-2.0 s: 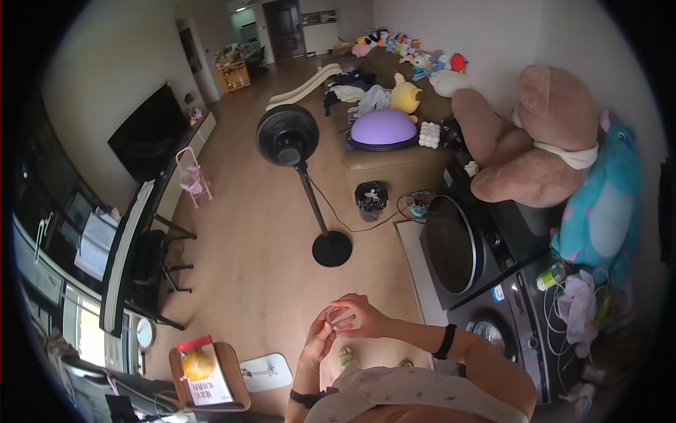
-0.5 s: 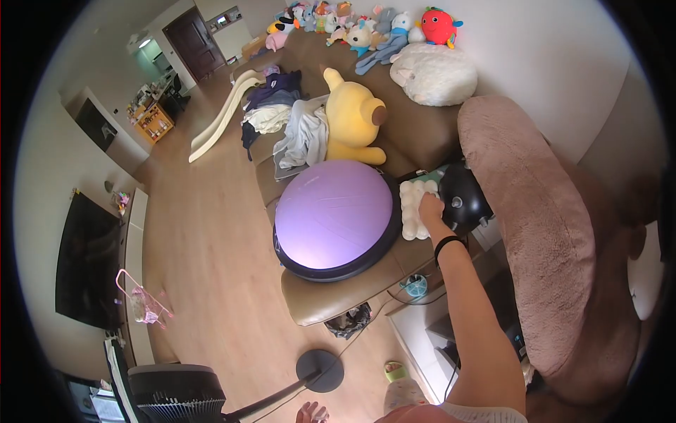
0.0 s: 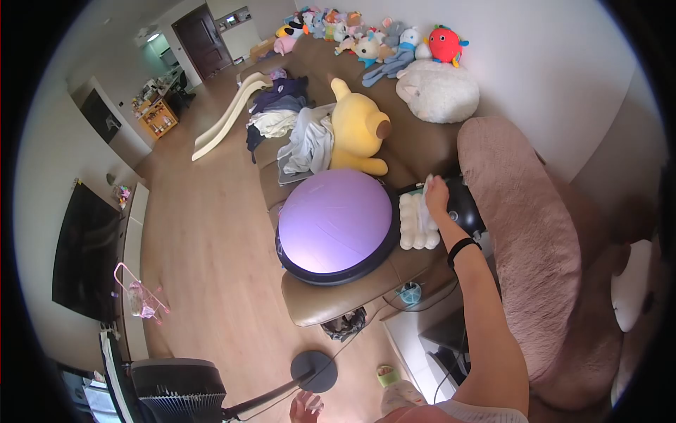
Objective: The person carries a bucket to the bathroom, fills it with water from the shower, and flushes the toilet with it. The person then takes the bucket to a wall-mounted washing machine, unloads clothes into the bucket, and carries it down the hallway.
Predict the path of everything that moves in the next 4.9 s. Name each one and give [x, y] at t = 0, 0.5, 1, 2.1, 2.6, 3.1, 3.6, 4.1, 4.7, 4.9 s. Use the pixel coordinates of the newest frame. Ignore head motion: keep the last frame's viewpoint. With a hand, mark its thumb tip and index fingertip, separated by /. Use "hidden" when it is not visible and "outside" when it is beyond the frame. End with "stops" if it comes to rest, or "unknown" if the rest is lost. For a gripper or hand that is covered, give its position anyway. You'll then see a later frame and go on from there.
clear plastic lid: hidden [305, 381] hidden hidden outside outside outside outside outside outside
white tissue: [426, 210] [318, 317] outside outside outside outside outside outside outside outside
left hand: [287, 396]/[294, 392] [276, 380]/[304, 361] [270, 422]/[299, 410] outside outside outside outside outside outside outside
right hand: [429, 181]/[432, 182] [329, 313]/[335, 305] outside outside outside outside outside outside outside outside

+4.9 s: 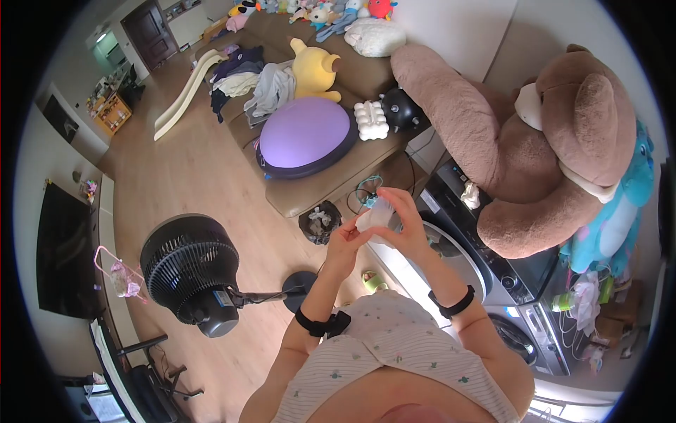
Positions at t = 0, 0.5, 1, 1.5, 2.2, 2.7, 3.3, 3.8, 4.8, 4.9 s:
clear plastic lid: [382, 213] [376, 211] [380, 207] [380, 204] [349, 232] [342, 228] [374, 221] [404, 226] [425, 217] [447, 199]
white tissue: [373, 218] [371, 225] [372, 227] [376, 245] [345, 232] [346, 239] [353, 236] [343, 256] hidden hidden
left hand: [371, 233]/[367, 212] [359, 230]/[361, 214] [361, 232]/[362, 216] [361, 241]/[364, 225] [333, 220]/[337, 211] [343, 228]/[349, 218] [346, 223]/[347, 219] [335, 245]/[336, 243] [355, 201]/[355, 200] [388, 196]/[388, 191]
right hand: [374, 229]/[381, 194] [372, 226]/[371, 198] [373, 225]/[380, 187] [381, 223]/[386, 188] [351, 245]/[350, 211] [342, 247]/[339, 213] [373, 231]/[370, 217] [401, 231]/[411, 216] [423, 224]/[420, 213] [442, 208]/[442, 191]

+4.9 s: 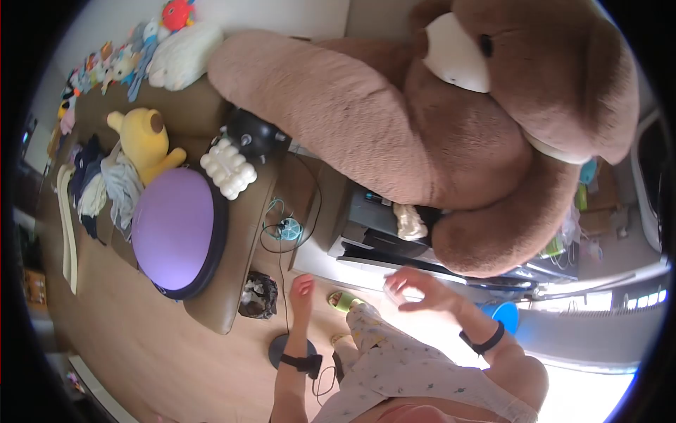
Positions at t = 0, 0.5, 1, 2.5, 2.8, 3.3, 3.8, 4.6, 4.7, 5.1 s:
clear plastic lid: [398, 292] [584, 285] [576, 263] [600, 284] [607, 293] [601, 286] [596, 286] [612, 298] [616, 301] [609, 299]
clear jar with green label: [552, 247] [552, 247] [552, 247] [569, 289] [584, 296] [582, 294] [576, 294] [591, 304] [594, 305] [586, 306]
left hand: [312, 281]/[307, 274] [430, 304]/[430, 293] [494, 346]/[496, 329] [580, 290]/[581, 286] [593, 288]/[588, 299] [591, 301]/[591, 290] [582, 300]/[582, 287] [599, 290]/[599, 315] [600, 290]/[600, 319] [596, 299]/[588, 307]
right hand: [399, 311]/[385, 283] [576, 292]/[588, 273] [569, 273]/[578, 254] [596, 297]/[599, 275] [600, 309]/[608, 284] [600, 291]/[597, 277] [604, 278]/[590, 283] [615, 301]/[609, 289] [617, 311]/[614, 294] [607, 310]/[608, 288]

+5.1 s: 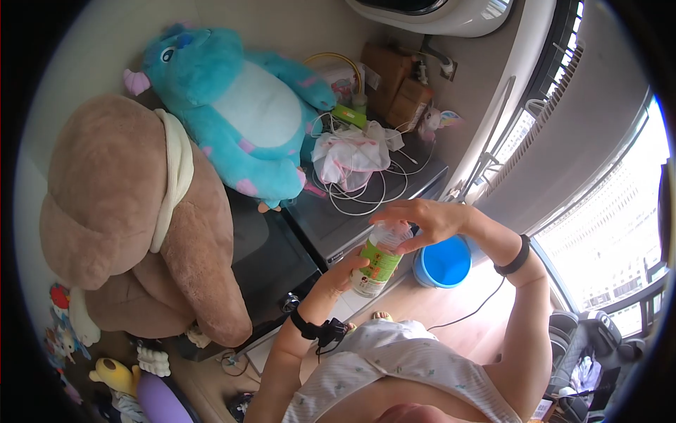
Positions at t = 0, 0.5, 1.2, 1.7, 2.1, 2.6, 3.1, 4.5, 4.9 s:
clear plastic lid: [393, 229] [418, 242] [407, 235] [317, 200] [329, 192] [446, 164] hidden hidden hidden
clear jar with green label: [378, 262] [399, 271] [398, 264] [320, 209] [329, 199] [440, 171] [382, 102] [377, 108] [377, 108]
left hand: [363, 256]/[393, 253] [392, 274]/[408, 262] [402, 271]/[403, 250] [330, 213]/[310, 198] [344, 204]/[322, 189] [447, 194]/[431, 167] [340, 244]/[324, 237] [437, 301]/[427, 296] [438, 330]/[427, 329]
right hand: [396, 251]/[373, 220] [415, 262]/[406, 240] [402, 250]/[395, 226] [447, 256]/[453, 237] [466, 266]/[471, 251] [452, 181]/[440, 155] [387, 103]/[380, 90] [470, 273]/[472, 279] [454, 268]/[457, 273]

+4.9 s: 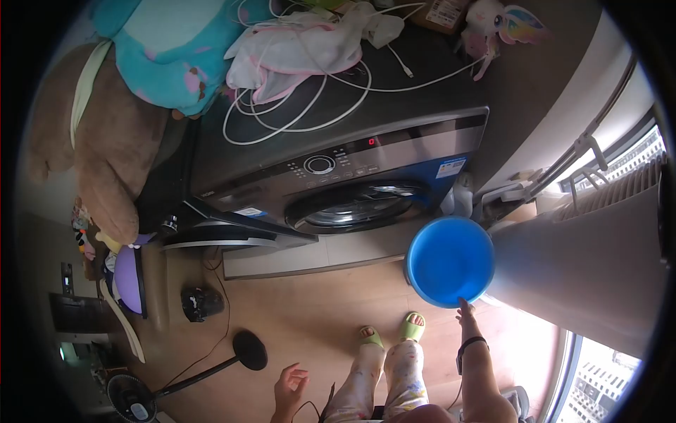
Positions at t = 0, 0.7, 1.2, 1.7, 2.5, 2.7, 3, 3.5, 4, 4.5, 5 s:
blue plastic bucket: [450, 262] [356, 346] outside outside outside outside outside [125, 413] [108, 397] [106, 395] [104, 393]
left hand: [306, 378]/[297, 365] outside outside outside outside outside outside [122, 420]/[122, 421] [108, 403]/[109, 404] [104, 397]/[105, 398] [103, 397]/[104, 397]
right hand: [458, 295]/[462, 302] [392, 352]/[397, 349] outside outside outside outside [138, 420]/[138, 416] [119, 404]/[121, 402] [100, 381]/[100, 379] [103, 392]/[103, 392] [104, 392]/[104, 392]

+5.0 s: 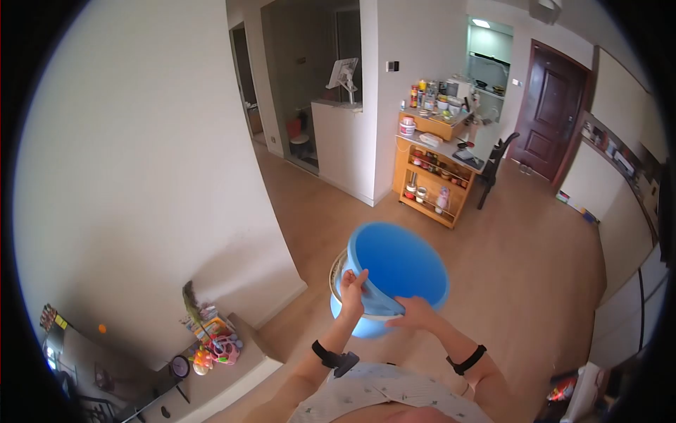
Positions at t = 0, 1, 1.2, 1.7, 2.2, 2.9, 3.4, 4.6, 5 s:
blue plastic bucket: [390, 278] [316, 116] [303, 112] [278, 108] [282, 100] [306, 92] [317, 90] stops
left hand: [364, 267]/[358, 271] [297, 121]/[294, 122] [280, 119]/[277, 121] [256, 100]/[254, 100] [268, 84]/[266, 80] [301, 70]/[299, 66] [305, 60]/[304, 57] stops
right hand: [386, 326]/[392, 304] [316, 123]/[316, 121] [303, 117]/[302, 116] [277, 111]/[278, 110] [280, 102]/[283, 101] [301, 95]/[307, 94] [310, 92]/[316, 93] stops

